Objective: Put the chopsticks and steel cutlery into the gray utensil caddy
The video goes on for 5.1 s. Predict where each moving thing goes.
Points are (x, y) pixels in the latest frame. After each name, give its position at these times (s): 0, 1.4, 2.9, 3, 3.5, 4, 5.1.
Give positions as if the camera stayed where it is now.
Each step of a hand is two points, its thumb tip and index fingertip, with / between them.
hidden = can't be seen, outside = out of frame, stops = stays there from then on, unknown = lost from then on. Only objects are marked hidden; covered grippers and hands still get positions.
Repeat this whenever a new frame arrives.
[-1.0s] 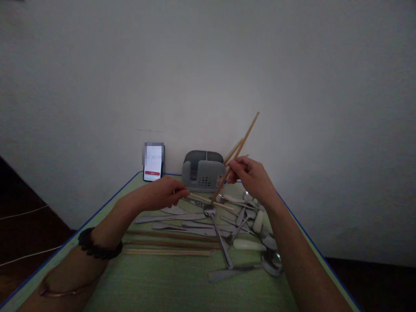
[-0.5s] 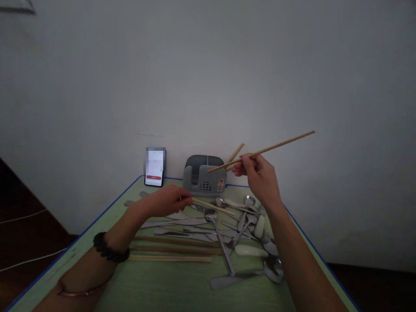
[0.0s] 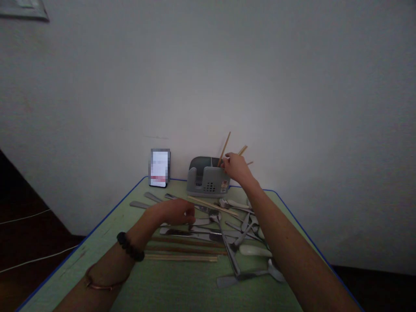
light wooden chopstick: (222, 156) (230, 158) stops
wooden chopstick with patterned end: (181, 240) (181, 240) (173, 247) (176, 245) (191, 228) (224, 203) (214, 204)
long steel spoon: (226, 242) (221, 229) (212, 231) stops
left hand: (192, 219)/(191, 220) (203, 222)/(204, 220) (200, 245)/(197, 248) (200, 244)/(197, 247) (219, 235)/(216, 234) (193, 197)/(192, 196) (196, 189)/(199, 189)
right hand: (224, 159)/(222, 159) (225, 269)/(220, 239) (231, 238)/(228, 225) (231, 238)/(228, 225) (226, 236)/(224, 231) (261, 211)/(256, 210) (242, 223)/(238, 235)

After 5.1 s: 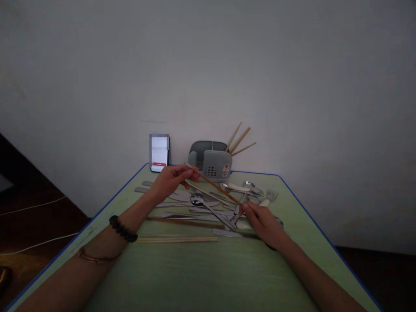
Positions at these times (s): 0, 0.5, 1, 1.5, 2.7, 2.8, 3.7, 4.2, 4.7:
wooden chopstick with patterned end: (214, 185) (213, 185) (216, 181) (224, 168) (244, 176) (243, 178) (232, 168) (234, 162) (233, 155)
left hand: (195, 170)/(199, 172) (194, 171)/(196, 173) (196, 168)/(195, 167) (208, 164)/(203, 167) (213, 178)/(201, 190) (211, 178)/(201, 191) (207, 158)/(204, 164) (211, 164)/(210, 164) (205, 175)/(200, 182)
right hand: (243, 204)/(239, 216) (240, 203)/(239, 213) (240, 197)/(243, 214) (241, 175)/(240, 182) (231, 178)/(227, 180) (231, 180)/(228, 181) (228, 169)/(224, 171) (244, 145)/(245, 146) (250, 141)/(247, 144)

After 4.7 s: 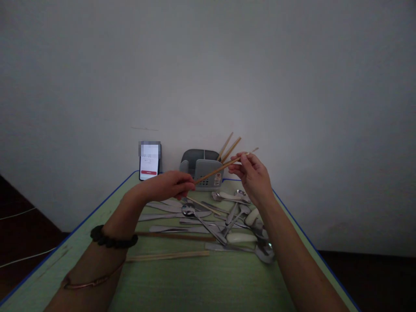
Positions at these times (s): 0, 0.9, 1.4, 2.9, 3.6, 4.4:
wooden chopstick with patterned end: (224, 166) (231, 159) (244, 152) (218, 151) (227, 155) (227, 155)
left hand: (197, 186)/(191, 193) (196, 177)/(194, 185) (190, 163)/(193, 161) (197, 179)/(203, 159) (196, 180)/(203, 161) (193, 207)/(196, 197)
right hand: (241, 153)/(238, 155) (246, 150)/(245, 152) (279, 141)/(277, 143) (219, 160)/(218, 144) (217, 185)/(211, 183) (211, 211)/(209, 211)

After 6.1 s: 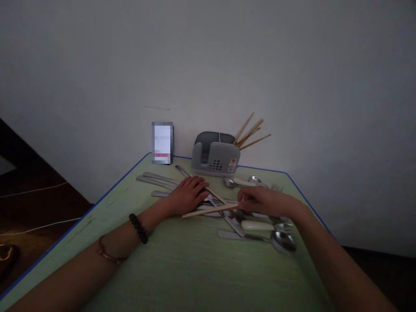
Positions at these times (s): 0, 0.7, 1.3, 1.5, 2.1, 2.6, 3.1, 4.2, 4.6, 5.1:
brown wooden chopstick: (203, 208) (236, 185) (238, 176) (239, 175) (241, 190) (287, 163) (264, 163) (277, 171) (276, 171) (273, 170)
pale disposable chopstick pair: (215, 209) (246, 182) (229, 209) stops
left hand: (206, 194)/(209, 185) (209, 189)/(214, 183) (211, 192)/(214, 188) (208, 189)/(212, 187) (205, 184)/(204, 185) (233, 140)/(234, 142) (213, 151)/(216, 151) (226, 172)/(218, 179) (220, 173)/(219, 179) (215, 173)/(211, 177)
right hand: (240, 205)/(241, 207) (262, 162)/(260, 167) (281, 147)/(274, 159) (276, 153)/(274, 163) (259, 194)/(257, 203) (254, 153)/(241, 159) (249, 159)/(239, 163) (229, 171)/(228, 180) (238, 172)/(225, 177) (241, 173)/(234, 177)

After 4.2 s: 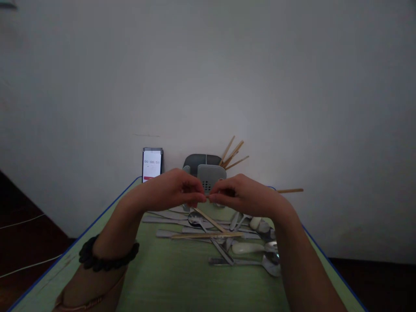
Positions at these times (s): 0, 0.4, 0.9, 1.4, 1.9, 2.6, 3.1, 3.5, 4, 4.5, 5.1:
brown wooden chopstick: (250, 195) (250, 195) (249, 193) (251, 185) (234, 183) (226, 176) (219, 176) (227, 163) (227, 162) (233, 157) (241, 148)
left hand: (207, 199)/(201, 205) (202, 200)/(202, 205) (198, 200)/(196, 203) (200, 187)/(197, 189) (188, 179)/(181, 183) (196, 168)/(196, 173) (202, 188)/(204, 187) (201, 186)/(199, 195) (193, 195)/(192, 199) (193, 188)/(192, 193) (195, 177)/(188, 183)
right hand: (210, 197)/(211, 205) (218, 198)/(208, 202) (221, 198)/(217, 201) (218, 186)/(216, 189) (227, 186)/(222, 189) (221, 177)/(217, 180) (220, 165)/(221, 168) (233, 151)/(228, 158) (235, 151)/(235, 152) (243, 147)/(244, 145) (250, 140)/(251, 140)

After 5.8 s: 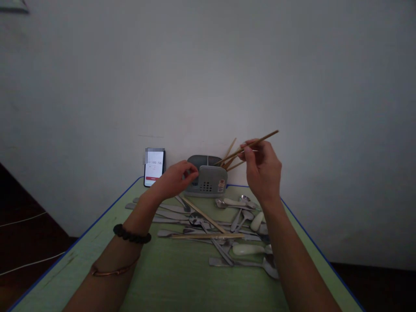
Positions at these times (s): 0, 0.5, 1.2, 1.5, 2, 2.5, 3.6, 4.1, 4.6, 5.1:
brown wooden chopstick: (246, 149) (219, 161) (210, 160) (210, 159) (229, 163) stops
pale disposable chopstick pair: (205, 216) (205, 216) (205, 216) (205, 216) (205, 216) (205, 216) (203, 217) (196, 202) (200, 205) (200, 200)
left hand: (198, 173)/(197, 175) (200, 179)/(205, 174) (201, 183)/(205, 179) (201, 185)/(205, 181) (201, 187)/(204, 184) (202, 190)/(206, 182) (201, 229)/(204, 212) (192, 204)/(189, 204) (187, 199)/(188, 203) (184, 197)/(183, 201)
right hand: (246, 147)/(245, 143) (220, 168)/(220, 151) (219, 172)/(209, 162) (219, 177)/(208, 157) (219, 179)/(212, 173) (232, 183)/(227, 172) (213, 224)/(217, 227) (219, 214)/(218, 222) (222, 214)/(221, 212) (227, 207)/(227, 207)

